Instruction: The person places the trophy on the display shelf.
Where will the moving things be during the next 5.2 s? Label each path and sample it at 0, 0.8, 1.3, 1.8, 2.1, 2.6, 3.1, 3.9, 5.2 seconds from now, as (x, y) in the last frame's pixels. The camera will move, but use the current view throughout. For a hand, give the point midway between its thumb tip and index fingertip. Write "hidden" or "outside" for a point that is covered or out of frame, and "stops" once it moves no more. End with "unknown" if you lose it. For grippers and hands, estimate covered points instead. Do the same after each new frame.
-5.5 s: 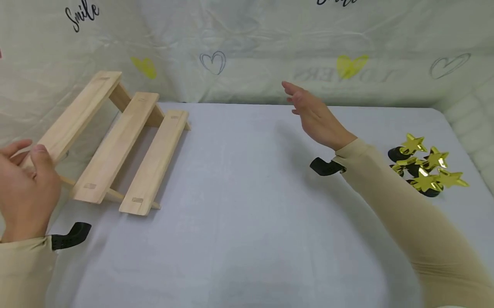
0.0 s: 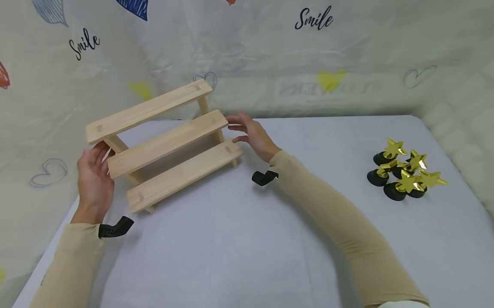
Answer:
three-tier wooden display shelf: (168, 144) (172, 141) (184, 138) (201, 134) (209, 134) (230, 134) (253, 138) (264, 143) (265, 146)
left hand: (102, 144) (93, 162) (104, 152) (125, 142) (136, 138) (159, 133) (183, 132) (192, 140) (192, 145)
right hand: (237, 114) (237, 107) (250, 108) (270, 111) (281, 114) (306, 122) (336, 128) (349, 137) (347, 138)

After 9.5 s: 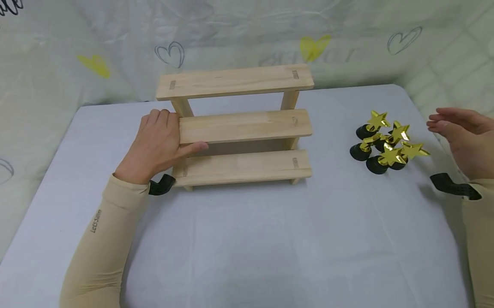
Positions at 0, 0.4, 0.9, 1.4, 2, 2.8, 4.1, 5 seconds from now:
gold star trophy with black base: (407, 155) (407, 155) (407, 155) (407, 155) (409, 153) (411, 150) (415, 146) (429, 141)
right hand: (445, 114) (422, 131) (416, 153) (409, 160) (413, 158) (415, 157) (416, 155) (431, 147)

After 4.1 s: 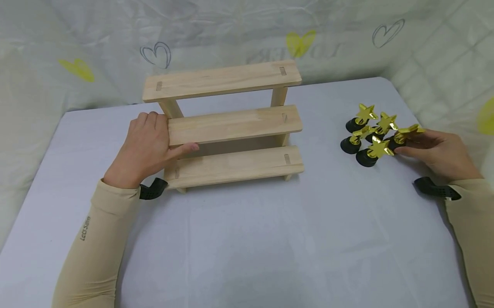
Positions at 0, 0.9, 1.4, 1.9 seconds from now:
gold star trophy with black base: (402, 138) (416, 132) (415, 127) (398, 127)
right hand: (404, 147) (418, 138) (417, 133) (401, 135)

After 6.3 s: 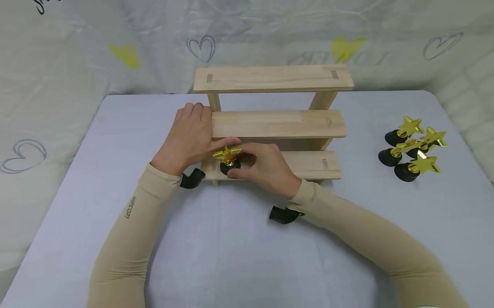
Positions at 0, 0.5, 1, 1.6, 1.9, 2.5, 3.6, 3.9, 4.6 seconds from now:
right hand: (234, 166) (231, 166) (232, 165) (231, 165) (239, 165) (276, 160) (368, 145) (394, 137) (427, 132)

